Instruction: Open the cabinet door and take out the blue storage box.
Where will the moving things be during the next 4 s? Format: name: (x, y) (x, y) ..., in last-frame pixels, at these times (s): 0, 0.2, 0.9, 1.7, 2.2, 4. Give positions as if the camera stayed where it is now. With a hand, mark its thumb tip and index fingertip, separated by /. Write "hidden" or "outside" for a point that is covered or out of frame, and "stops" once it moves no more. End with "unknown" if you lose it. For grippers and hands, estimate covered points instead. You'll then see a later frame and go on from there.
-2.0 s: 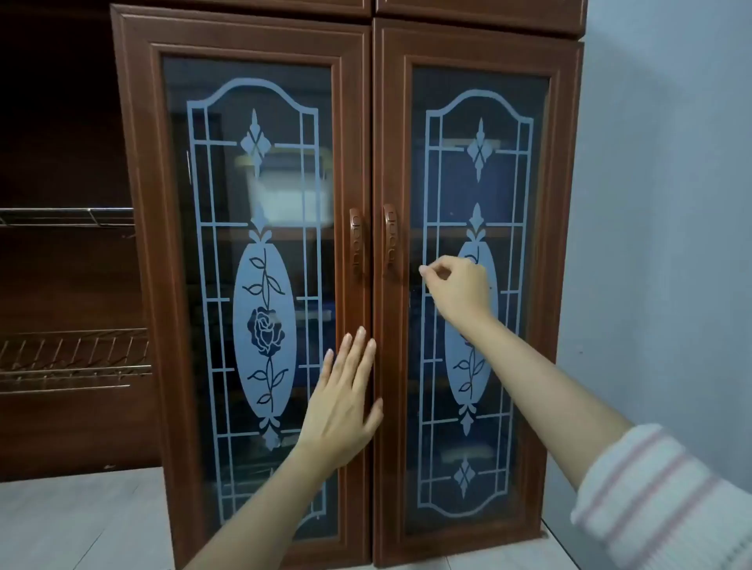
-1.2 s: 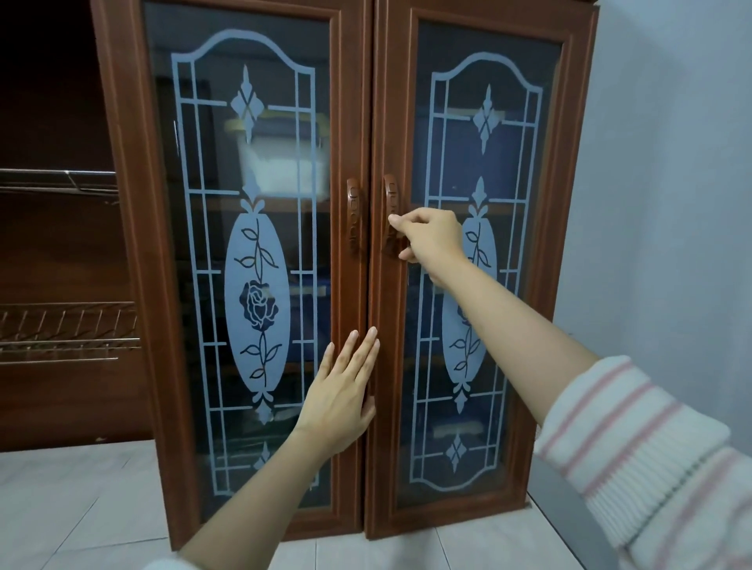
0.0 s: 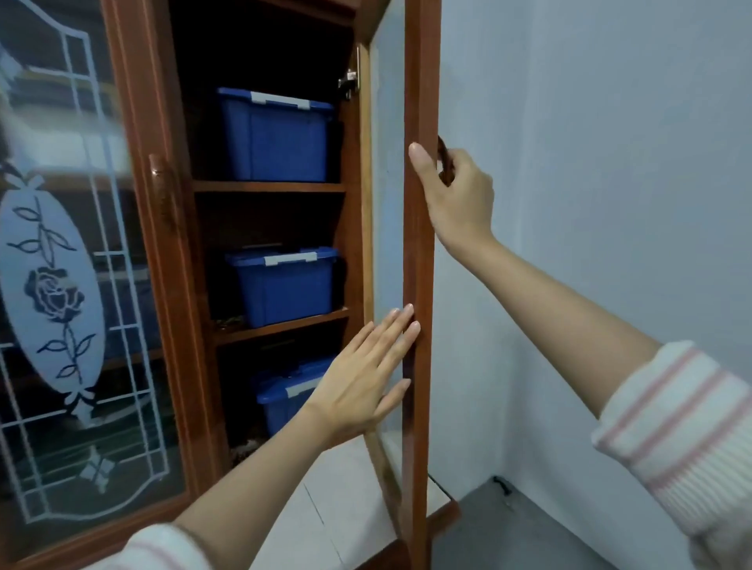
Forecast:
wooden cabinet door with rose glass: (397, 253) (412, 246) (429, 241) (427, 248) stops
wooden cabinet door with rose glass: (59, 282) (59, 282) (59, 282) (59, 282) (59, 282) outside
left hand: (412, 369)/(417, 315) (448, 372)/(451, 311) (485, 363)/(494, 312) (237, 307)/(241, 266) (209, 269)/(218, 237) (97, 302)/(75, 285)
right hand: (413, 147)/(418, 167) (447, 170)/(487, 110) (486, 207)/(497, 147) (303, 316)/(319, 265) (225, 364)/(245, 317) (108, 456)/(132, 461)

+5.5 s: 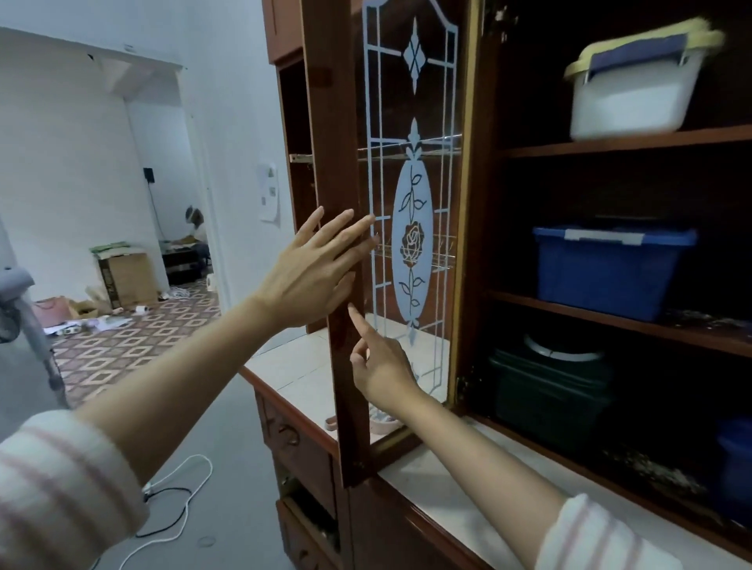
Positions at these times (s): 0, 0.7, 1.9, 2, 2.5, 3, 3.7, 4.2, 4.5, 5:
wooden cabinet door with rose glass: (405, 235) (407, 295) stops
pink dustpan with checkered cloth: (378, 421) (378, 421) (378, 421) (378, 421) (378, 421) (378, 421) (378, 421) (381, 405) (374, 410) (363, 415)
left hand: (355, 272)/(370, 241) (524, 317)/(534, 282) (366, 456)/(345, 472) (345, 451)/(330, 467) (306, 408)/(282, 422) (305, 410)/(292, 419) (352, 395)/(347, 411) (350, 387)/(339, 397) (351, 391)/(339, 396) (341, 391)/(330, 389)
right hand: (354, 350)/(347, 297) (583, 380)/(582, 365) (437, 505)/(427, 492) (414, 511)/(409, 495) (333, 453)/(314, 465) (309, 430)/(296, 437) (358, 422)/(347, 417) (375, 416)/(374, 421) (361, 422)/(351, 422) (364, 426)/(360, 429)

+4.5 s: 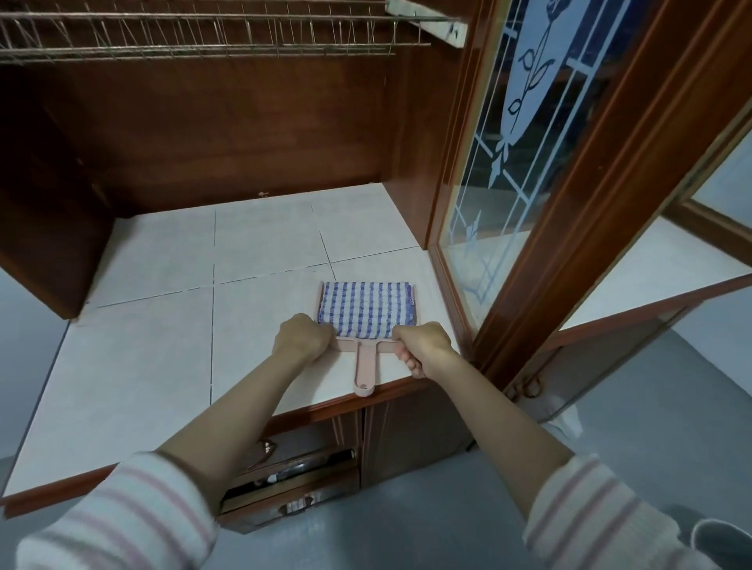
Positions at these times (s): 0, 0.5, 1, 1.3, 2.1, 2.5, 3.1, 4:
pink dustpan with checkered cloth: (367, 317) (356, 334) (364, 368) (404, 442) (679, 494) (746, 428) (674, 292) (623, 244)
left hand: (326, 323)/(320, 343) (310, 335)/(305, 346) (308, 373)/(302, 390) (338, 459)/(336, 492) (622, 503)/(621, 515) (691, 424)/(687, 425) (637, 282)/(635, 285) (607, 250)/(614, 251)
right hand: (398, 338)/(397, 347) (395, 340)/(401, 345) (418, 379)/(421, 385) (467, 448)/(471, 462) outside outside (738, 305)/outside (663, 241)/(679, 240)

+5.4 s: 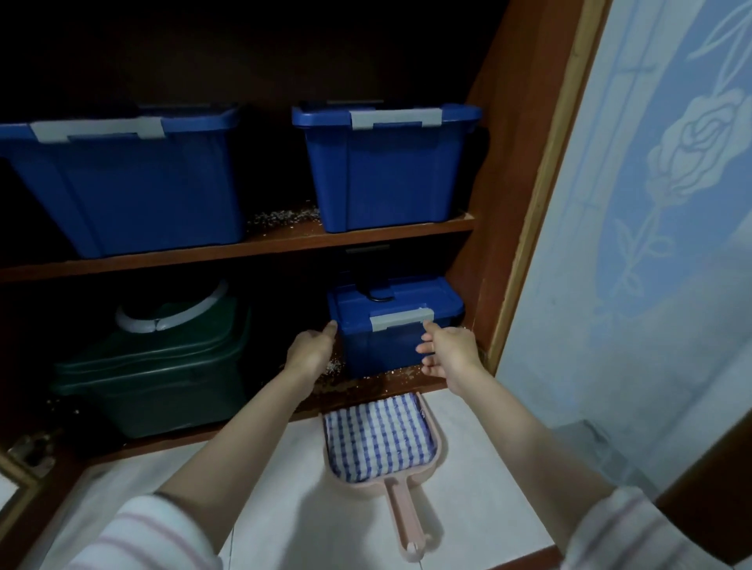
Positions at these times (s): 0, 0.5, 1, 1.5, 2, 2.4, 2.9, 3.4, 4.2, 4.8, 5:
blue storage box with black handle: (394, 326) (391, 325) (373, 335) (371, 353) (373, 361) (372, 356) (370, 361) (358, 384) outside outside outside
left hand: (333, 317)/(322, 330) (338, 317)/(325, 319) (309, 329)/(312, 340) (298, 351)/(301, 365) (307, 348)/(291, 347) (311, 327)/(292, 339) (300, 324)/(284, 338) (268, 348)/(267, 370) (186, 529)/(186, 565) outside outside
right hand: (424, 322)/(420, 337) (410, 313)/(406, 326) (423, 318)/(422, 337) (429, 344)/(430, 360) (447, 340)/(459, 353) (425, 321)/(433, 338) (439, 326)/(442, 343) (424, 335)/(434, 361) outside outside unknown

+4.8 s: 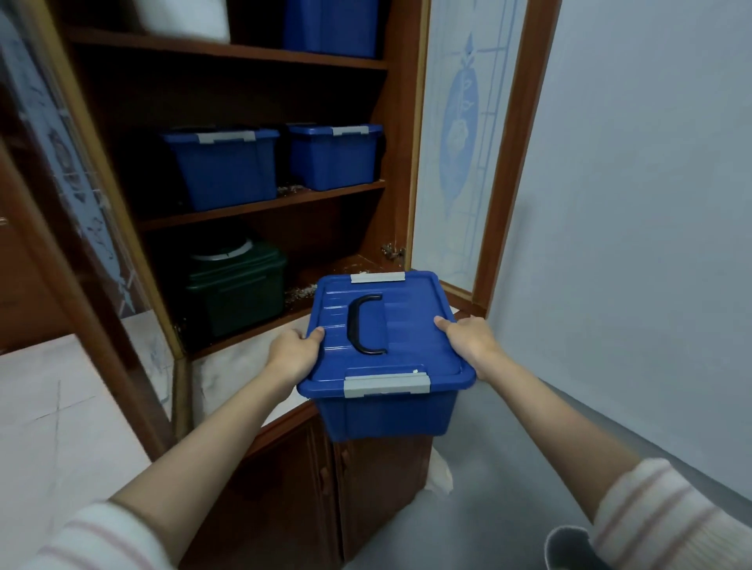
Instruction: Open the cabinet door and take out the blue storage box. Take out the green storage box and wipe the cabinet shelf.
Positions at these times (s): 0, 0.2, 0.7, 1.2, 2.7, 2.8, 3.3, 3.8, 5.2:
blue storage box with black handle: (384, 355) (372, 394) (333, 492) outside outside outside outside outside outside
left hand: (320, 321)/(317, 345) (294, 356)/(291, 378) (220, 466)/(221, 487) outside outside outside outside outside (201, 493)/(207, 516)
right hand: (434, 314)/(441, 333) (423, 355)/(433, 375) (391, 444)/(408, 488) outside outside outside outside/(1, 408) outside/(10, 419) (366, 431)/(358, 457)

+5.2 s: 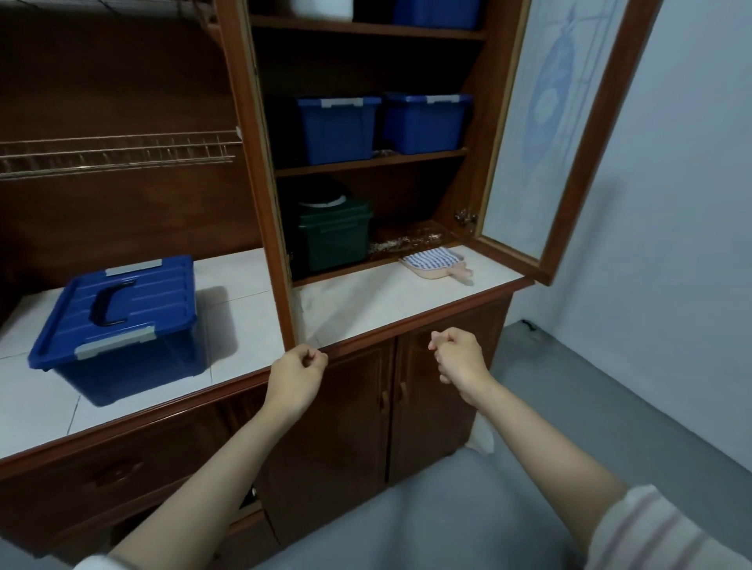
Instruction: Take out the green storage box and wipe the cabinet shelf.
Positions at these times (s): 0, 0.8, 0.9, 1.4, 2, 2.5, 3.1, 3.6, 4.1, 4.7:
green storage box: (333, 232) (333, 232) (333, 232) (333, 232) (333, 229) (333, 231) (358, 227) (369, 238) (372, 248) (371, 252)
left hand: (320, 350)/(324, 365) (377, 272)/(383, 279) (372, 270)/(379, 275) (328, 245)/(332, 251) (295, 224)/(289, 236) (288, 227)/(281, 235) (310, 233)/(310, 235) (313, 229)/(323, 240) (319, 253)/(327, 263) (330, 236)/(327, 250)
right hand: (437, 334)/(430, 348) (466, 276)/(457, 281) (459, 270)/(451, 274) (406, 233)/(409, 239) (366, 203)/(365, 215) (370, 205)/(364, 211) (391, 193)/(387, 205) (405, 212)/(399, 221) (408, 226)/(403, 234) (403, 222)/(401, 237)

